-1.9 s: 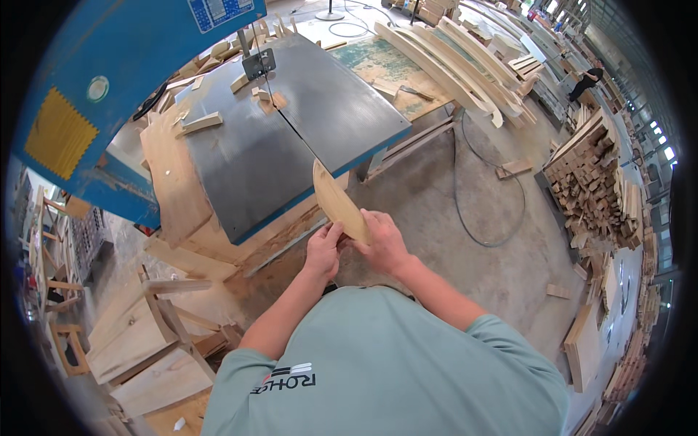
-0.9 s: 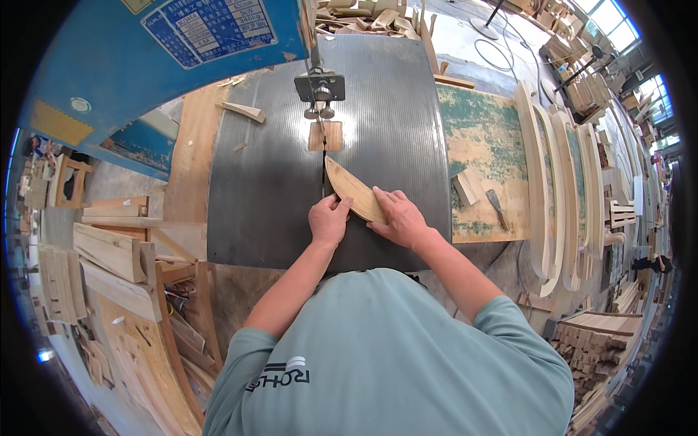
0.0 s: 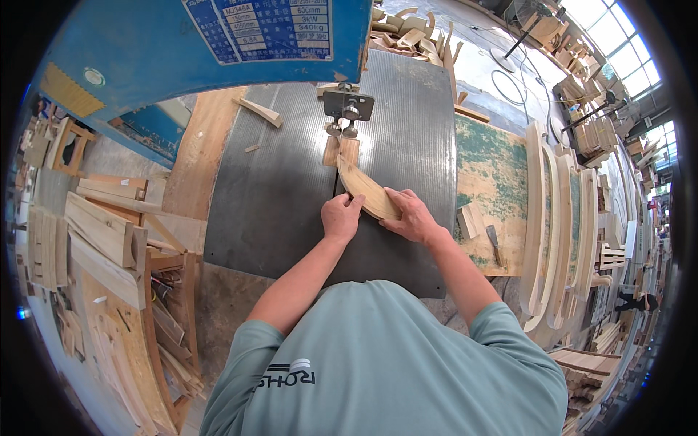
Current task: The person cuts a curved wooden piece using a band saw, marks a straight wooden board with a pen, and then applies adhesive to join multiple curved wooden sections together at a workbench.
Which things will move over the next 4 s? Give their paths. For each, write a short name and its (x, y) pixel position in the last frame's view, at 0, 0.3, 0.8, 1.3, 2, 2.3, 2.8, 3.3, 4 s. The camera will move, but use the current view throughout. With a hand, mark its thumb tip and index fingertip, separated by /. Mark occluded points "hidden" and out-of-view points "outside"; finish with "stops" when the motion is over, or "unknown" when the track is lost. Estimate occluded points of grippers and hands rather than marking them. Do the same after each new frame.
curved wooden piece: (363, 189) (364, 188) (364, 186) (363, 184) (362, 181) (360, 179) (359, 176) (356, 172) (353, 168)
left hand: (361, 195)/(357, 206) (362, 194)/(358, 205) (362, 194)/(357, 200) (361, 191)/(357, 203) (359, 188)/(355, 190) (356, 184)/(352, 190) (354, 180)/(350, 193) (355, 189)/(350, 200) (352, 192)/(350, 198)
right hand: (384, 224)/(386, 188) (385, 223)/(387, 187) (385, 222)/(388, 186) (384, 220)/(388, 185) (379, 218)/(384, 182) (375, 216)/(383, 181) (371, 213)/(381, 179) (361, 207)/(378, 173) (353, 205)/(372, 177)

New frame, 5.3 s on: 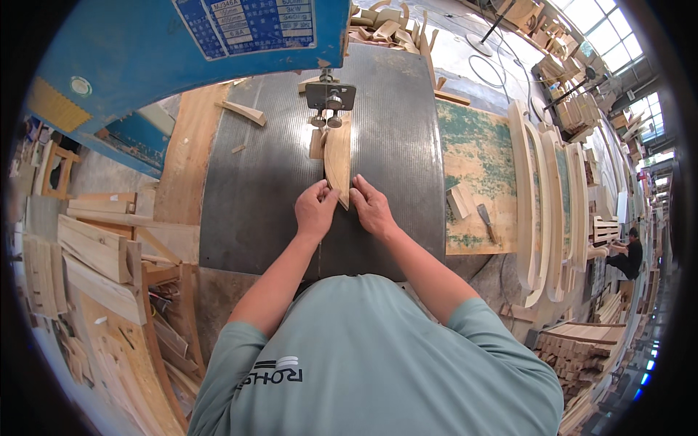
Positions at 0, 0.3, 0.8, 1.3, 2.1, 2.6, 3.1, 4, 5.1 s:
curved wooden piece: (338, 159) (338, 157) (338, 152) (337, 145) (339, 138) stops
left hand: (337, 191)/(326, 184) (348, 209)/(331, 187) (342, 203)/(329, 181) (336, 199)/(325, 175) (330, 185)/(322, 162) (310, 135)/(311, 139) (327, 136)/(324, 140) (328, 126)/(326, 121) (308, 110)/(310, 116)
right hand: (350, 191)/(354, 176) (348, 189)/(348, 177) (345, 183)/(344, 170) (340, 178)/(340, 167) (336, 167)/(337, 159) (346, 144)/(343, 137) (343, 146)/(345, 138) (343, 138)/(346, 131) (343, 125)/(347, 123)

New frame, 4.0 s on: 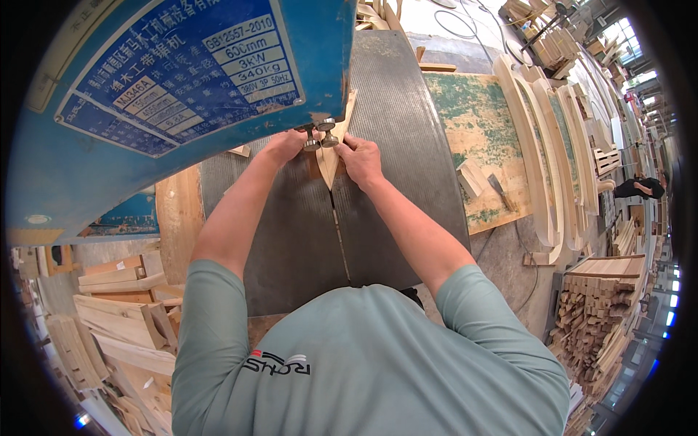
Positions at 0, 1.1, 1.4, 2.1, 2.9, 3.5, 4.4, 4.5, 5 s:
curved wooden piece: (333, 147) (331, 144) (342, 116) (350, 76) (366, 233) (349, 200) (353, 190) stops
left hand: (316, 134)/(312, 129) (291, 121)/(293, 127) (283, 121)/(289, 126) (218, 116)/(230, 109) (343, 252)/(336, 248) (342, 209)/(326, 196) (348, 200)/(332, 189) stops
right hand: (337, 144)/(338, 135) (333, 130)/(337, 126) (332, 126)/(336, 122) (351, 88)/(368, 79) (388, 268)/(393, 237) (375, 233)/(373, 202) (382, 217)/(375, 187) stops

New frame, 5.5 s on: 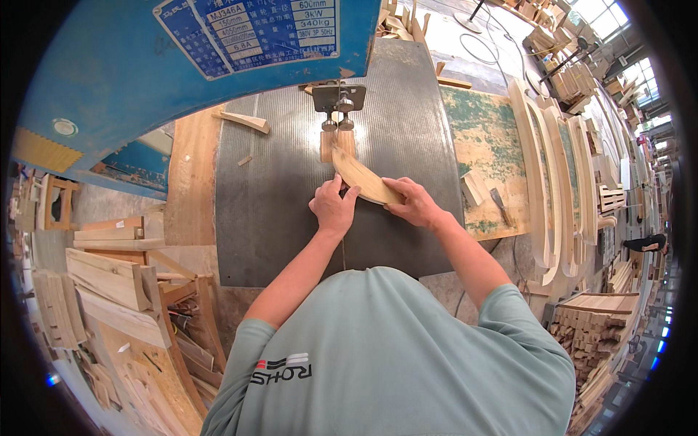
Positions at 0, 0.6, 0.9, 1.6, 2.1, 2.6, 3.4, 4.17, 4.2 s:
curved wooden piece: (362, 179) (360, 178) (360, 174) (356, 168) (355, 169) (352, 163) (350, 158) (346, 150) (345, 151)
left hand: (357, 189)/(342, 179) (356, 186)/(340, 178) (355, 184)/(340, 172) (349, 173)/(336, 167) (359, 191)/(342, 173) (337, 185)/(337, 165) (331, 175)/(334, 158) (339, 201)/(344, 181) (338, 200)/(343, 180)
right hand: (389, 207)/(384, 178) (387, 206)/(383, 177) (385, 204)/(382, 175) (376, 197)/(377, 169) (389, 204)/(390, 189) (378, 202)/(379, 187) (365, 197)/(370, 184) (354, 200)/(356, 200) (353, 199)/(355, 200)

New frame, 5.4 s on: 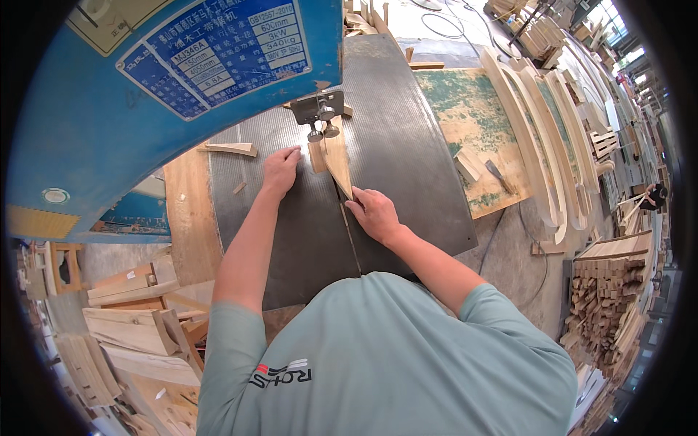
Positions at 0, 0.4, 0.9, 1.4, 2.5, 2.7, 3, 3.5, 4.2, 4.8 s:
curved wooden piece: (336, 153) (336, 150) (336, 149) (338, 150) (335, 152) (335, 155) (336, 158) (299, 163) (236, 173) (284, 371)
left hand: (298, 151)/(299, 148) (318, 139)/(318, 146) (319, 137)/(322, 139) (324, 138)/(327, 140) (312, 123)/(309, 118) (305, 125)/(302, 120) (299, 134)/(296, 130) (278, 129)/(276, 129) (228, 169)/(230, 173) (282, 385)/(278, 382)
right hand: (350, 205)/(353, 192) (348, 199)/(350, 191) (341, 198)/(346, 193) (346, 138)/(346, 144) (342, 126)/(348, 137) (342, 123)/(348, 134) (345, 122)/(350, 132) (356, 104)/(366, 108) (385, 238)/(384, 228) (298, 370)/(291, 361)

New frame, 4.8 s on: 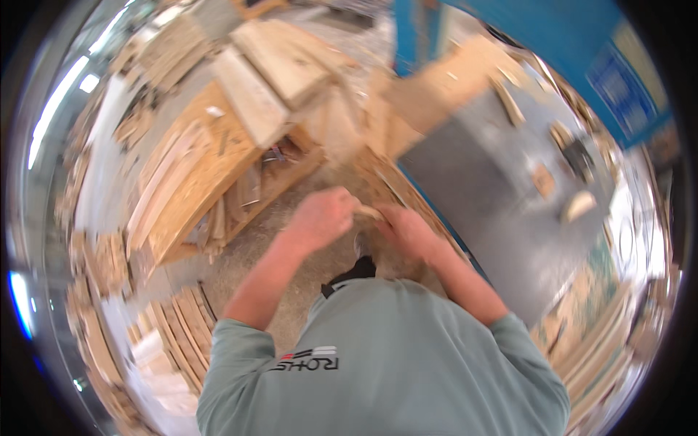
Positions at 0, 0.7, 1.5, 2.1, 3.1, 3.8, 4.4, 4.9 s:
curved wooden piece: (368, 210) (234, 213) (202, 131) (202, 136) (199, 140) (200, 138) (201, 140) (203, 143)
long pinkish curved template: (164, 180) (164, 180) (169, 175) (174, 179) stops
left hand: (347, 213)/(349, 209) (217, 225)/(216, 223) (168, 193)/(162, 180) (167, 196)/(163, 182) stops
right hand: (379, 223)/(381, 214) (254, 219)/(261, 217) (213, 135)/(220, 136) (211, 137)/(217, 141) (211, 135)/(214, 137) (214, 147)/(214, 139) (215, 151)/(214, 143) (217, 153)/(219, 148)

